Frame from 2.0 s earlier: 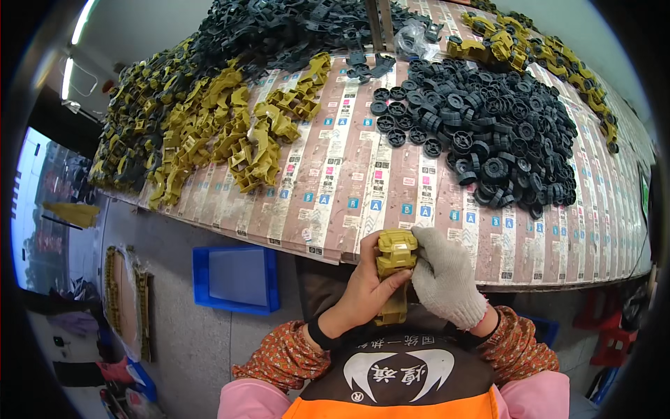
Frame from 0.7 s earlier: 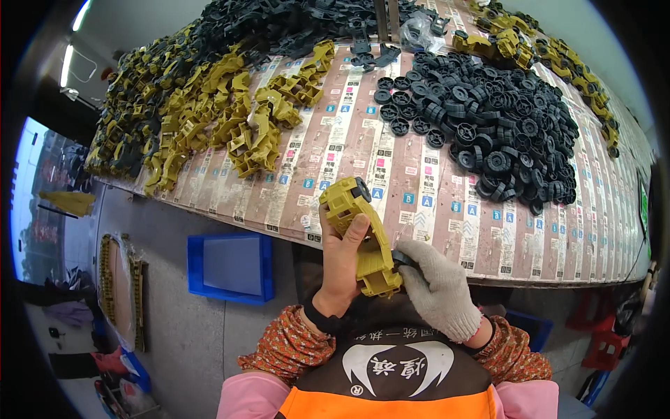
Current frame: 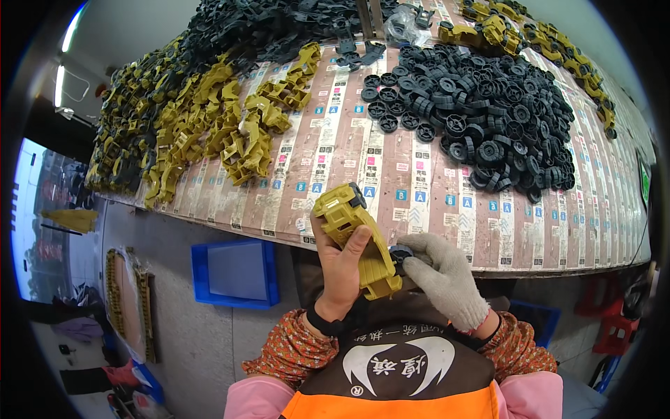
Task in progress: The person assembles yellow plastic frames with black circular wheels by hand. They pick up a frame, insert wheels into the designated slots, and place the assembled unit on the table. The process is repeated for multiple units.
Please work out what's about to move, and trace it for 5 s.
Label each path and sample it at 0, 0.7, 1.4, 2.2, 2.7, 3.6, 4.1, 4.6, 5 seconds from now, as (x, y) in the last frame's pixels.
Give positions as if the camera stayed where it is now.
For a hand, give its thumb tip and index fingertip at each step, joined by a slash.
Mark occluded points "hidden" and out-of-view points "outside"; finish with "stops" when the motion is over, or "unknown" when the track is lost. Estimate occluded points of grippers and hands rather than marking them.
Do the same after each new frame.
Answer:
yellow plastic toy car frame: (359, 241) (361, 240) (359, 239) (372, 251) (373, 245) (370, 235) (393, 247) (396, 263) (400, 264)
black plastic wheel: (357, 196) (359, 195) (351, 194) (375, 207) (397, 202) (362, 281) (377, 290) hidden hidden
black plastic wheel: (400, 257) (400, 256) (401, 253) (394, 271) (389, 283) (340, 202) (371, 217) hidden hidden
left hand: (365, 227)/(341, 203) (370, 228)/(338, 202) (361, 226)/(334, 204) (392, 258)/(344, 217) (373, 224)/(382, 204) (347, 207)/(382, 206) (389, 225)/(402, 212) (397, 243)/(392, 212) (404, 251)/(394, 213)
right hand: (408, 262)/(401, 245) (409, 266)/(406, 243) (411, 263)/(407, 240) (409, 288)/(400, 264) (431, 214)/(426, 183) (495, 192)/(494, 181) (488, 189)/(491, 181) (431, 229)/(431, 211) (430, 241)/(429, 224)

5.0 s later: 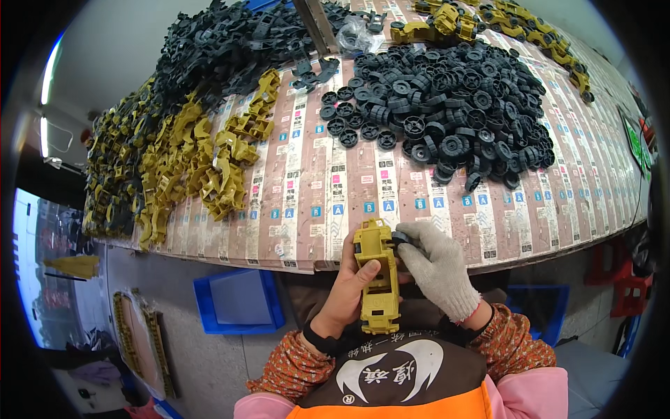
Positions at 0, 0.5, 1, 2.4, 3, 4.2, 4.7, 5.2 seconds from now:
yellow plastic toy car frame: (378, 275) (384, 276) (402, 280) (356, 257) (352, 265) hidden hidden hidden
yellow plastic toy car frame: hidden hidden hidden hidden hidden hidden (268, 129) (324, 212)
black plastic wheel: (400, 239) (403, 248) (388, 264) (354, 219) (352, 236) hidden hidden hidden
left hand: (378, 263)/(366, 226) (394, 274)/(371, 230) (410, 288)/(399, 234) (365, 244)/(337, 220) (387, 267)/(308, 245) (266, 145)/(263, 126) (290, 150)/(289, 148) (322, 217)/(316, 194)
right hand: (404, 248)/(401, 232) (411, 259)/(405, 239) (432, 268)/(424, 253) (411, 284)/(405, 263) (395, 298)/(393, 261) (407, 54)/(406, 44) (478, 162)/(471, 148) (392, 144)/(392, 135)

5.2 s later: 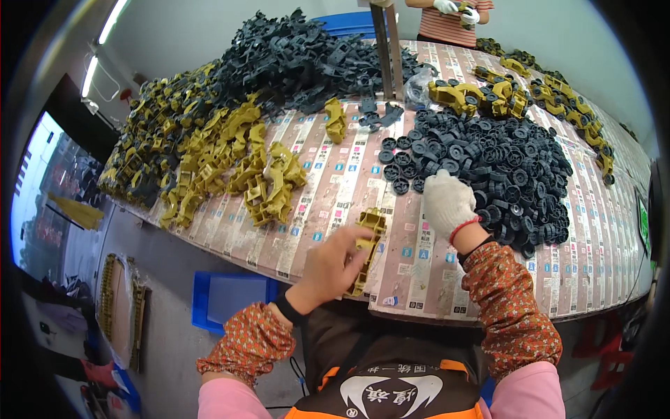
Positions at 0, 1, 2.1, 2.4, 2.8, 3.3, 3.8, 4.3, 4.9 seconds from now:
yellow plastic toy car frame: (366, 247) (396, 283) (393, 317) (399, 322) (408, 316) (320, 254) (295, 244) (327, 243) (376, 249)
black plastic wheel: hidden (421, 270) (418, 292) (421, 305) (383, 269) (329, 217) (313, 206) (337, 209) (385, 210)
black plastic wheel: hidden hidden hidden hidden hidden (468, 238) (460, 266) stops
left hand: (363, 251)/(364, 229) (386, 264)/(402, 254) (406, 314)/(391, 285) (411, 329)/(399, 297) (420, 317)/(409, 282) (304, 224)/(322, 223) (281, 216)/(294, 215) (312, 216)/(324, 215) (375, 227)/(379, 217)
right hand: (433, 199)/(434, 191) (421, 276)/(421, 257) (422, 306)/(424, 284) (422, 319)/(424, 298) (448, 290)/(448, 280) (483, 232)/(480, 224) (469, 267)/(472, 254) (353, 358)/(359, 329) (354, 334)/(351, 337)

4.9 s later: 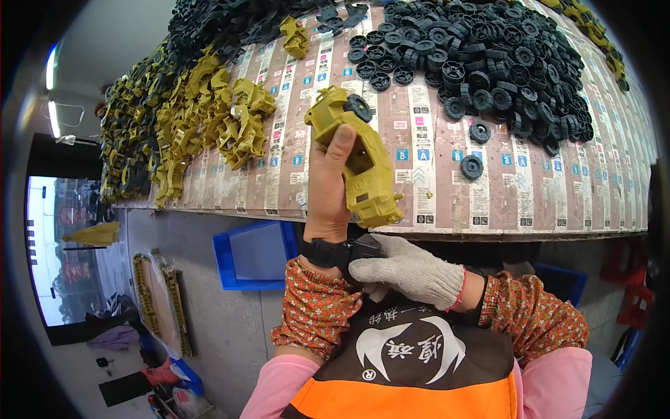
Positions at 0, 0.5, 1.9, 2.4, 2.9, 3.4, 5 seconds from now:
yellow plastic toy car frame: (358, 157) (299, 148) (264, 151) (244, 163) (247, 158) (252, 154) (384, 243)
black plastic wheel: (358, 107) (288, 100) (289, 122) hidden hidden hidden (396, 200)
left hand: (346, 129)/(355, 118) (256, 125)/(283, 112) (269, 135)/(274, 128) (250, 142)/(254, 133) (256, 141)/(257, 131) (257, 143)/(256, 132) (376, 217)/(390, 209)
right hand: (351, 267)/(354, 270) (341, 284)/(346, 268) (346, 280)/(347, 255) (334, 283)/(340, 266) (340, 278)/(344, 266) (350, 289)/(336, 272) (449, 221)/(445, 194)

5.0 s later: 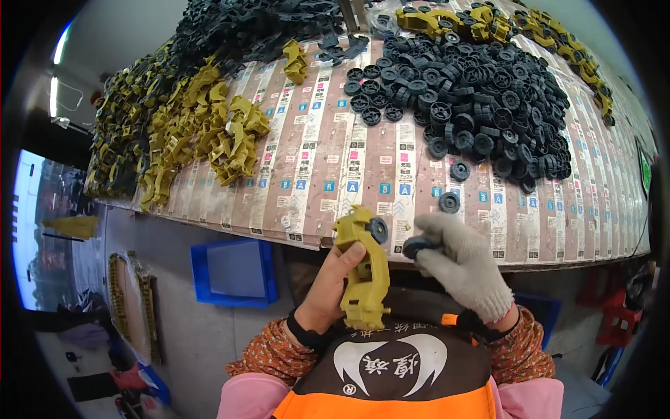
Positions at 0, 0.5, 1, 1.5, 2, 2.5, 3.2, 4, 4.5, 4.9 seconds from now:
yellow plastic toy car frame: (363, 268) (350, 245) (346, 244) (388, 250) (412, 238) (367, 255) (383, 266) (390, 270) (353, 248) (355, 244)
black plastic wheel: (378, 229) (350, 205) (349, 208) hidden hidden hidden hidden hidden hidden hidden
black plastic wheel: (449, 202) (449, 202) (449, 202) (449, 202) (449, 202) (448, 203) (413, 233) (380, 244) (357, 200) (356, 195)
black plastic wheel: (418, 248) (397, 267) (389, 267) hidden hidden hidden hidden hidden hidden hidden
black plastic wheel: (460, 171) (460, 171) (460, 171) (460, 171) (460, 171) (460, 171) (460, 171) (460, 171) (434, 200) (392, 269)
left hand: (358, 244)/(372, 237) (355, 229)/(342, 214) (359, 240)/(321, 211) (404, 261)/(389, 210) (341, 248)/(359, 201) (365, 231)/(369, 213) (400, 262)/(373, 208) (405, 273)/(388, 218) (344, 218)/(342, 193) (348, 216)/(331, 184)
right hand: (426, 252)/(424, 227) (402, 275)/(403, 257) (402, 285)/(395, 265) (430, 258)/(425, 234) (443, 259)/(444, 238) (449, 209)/(454, 195) (420, 241)/(413, 217) (434, 239)/(432, 225) (436, 214)/(433, 194) (403, 276)/(392, 248)

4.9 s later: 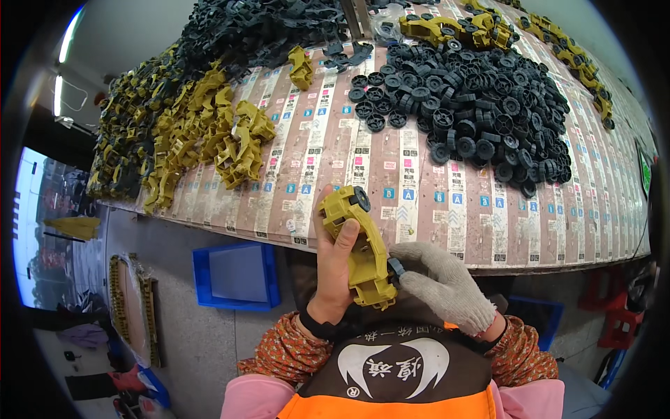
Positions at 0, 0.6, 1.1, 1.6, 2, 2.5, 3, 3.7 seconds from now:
yellow plastic toy car frame: (359, 247) (366, 246) (411, 94) hidden hidden hidden hidden hidden
yellow plastic toy car frame: (254, 120) (254, 120) (254, 120) (254, 120) (255, 116) (387, 197) (395, 204) (403, 263)
black plastic wheel: (360, 199) (374, 205) hidden hidden hidden hidden hidden hidden
left hand: (353, 220)/(336, 188) (397, 259)/(321, 212) (310, 183)/(297, 157) (256, 145)/(245, 132) (272, 134)/(275, 126) (368, 257)/(390, 246) (408, 199)/(382, 165) (419, 240)/(405, 212)
right hand: (406, 278)/(396, 251) (397, 297)/(391, 246) (415, 101)/(418, 115) (444, 31)/(445, 34) (492, 155)/(485, 142) (470, 153)/(467, 141) (459, 210)/(461, 202) (440, 226)/(439, 206)

